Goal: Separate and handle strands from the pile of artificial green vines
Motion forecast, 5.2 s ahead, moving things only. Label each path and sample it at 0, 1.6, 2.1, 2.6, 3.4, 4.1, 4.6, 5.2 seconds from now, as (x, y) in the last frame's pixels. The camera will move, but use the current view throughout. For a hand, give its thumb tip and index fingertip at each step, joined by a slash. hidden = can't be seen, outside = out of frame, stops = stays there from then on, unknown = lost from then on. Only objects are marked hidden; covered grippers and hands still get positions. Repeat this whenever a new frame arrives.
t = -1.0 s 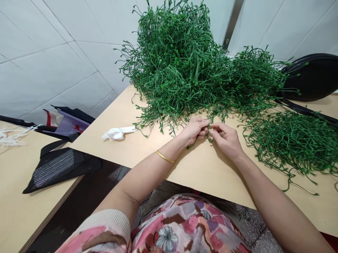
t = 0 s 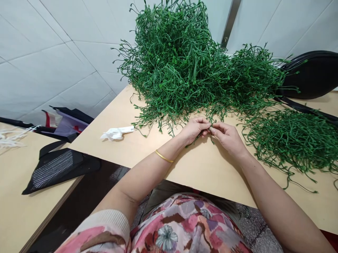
small bunch of green vine strands: (201, 134) (194, 137) (198, 133) (202, 132) (202, 132) (198, 129) (197, 133) (206, 131)
green artificial vine strand: (211, 132) (201, 126) (209, 130) (215, 133) (212, 128) (254, 114) (260, 116) hidden
left hand: (211, 125)/(208, 126) (208, 120)/(202, 122) (210, 122)/(205, 124) (212, 124)/(207, 125) (211, 127)/(208, 128) (208, 121)/(204, 121) (208, 120)/(203, 122) (211, 128)/(210, 126)
right hand: (210, 128)/(209, 131) (202, 142)/(207, 150) (215, 126)/(213, 132) (211, 125)/(213, 133) unknown

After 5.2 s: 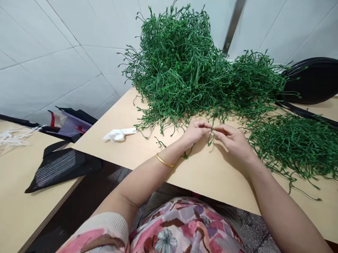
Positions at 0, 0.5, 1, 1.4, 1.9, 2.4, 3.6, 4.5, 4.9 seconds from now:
small bunch of green vine strands: (207, 134) (211, 134) (212, 134) (214, 135) (215, 134) (216, 135) (215, 133) (203, 140) (203, 140)
left hand: (212, 131)/(211, 129) (213, 131)/(213, 131) (216, 129)/(211, 130) (218, 132)/(217, 129) (217, 130)/(215, 132) (215, 132)/(213, 135) (216, 131)/(209, 135) (219, 135)/(215, 139) (216, 135)/(218, 133)
right hand: (215, 132)/(213, 133) (221, 129)/(214, 126) (216, 132)/(215, 131) (219, 133)/(222, 131) (216, 133)/(219, 133) (220, 126)/(220, 135) (218, 129)/(216, 133) stops

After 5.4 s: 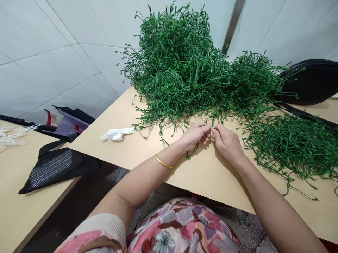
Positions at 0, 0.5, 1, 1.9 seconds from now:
small bunch of green vine strands: (200, 141) (197, 145) (195, 148) (192, 150)
left hand: (212, 126)/(210, 131) (209, 126)/(204, 127) (216, 134)/(212, 134) (214, 137)/(209, 140)
right hand: (212, 130)/(213, 137) (208, 136)/(209, 143) (215, 129)/(217, 129) (214, 131)/(207, 128)

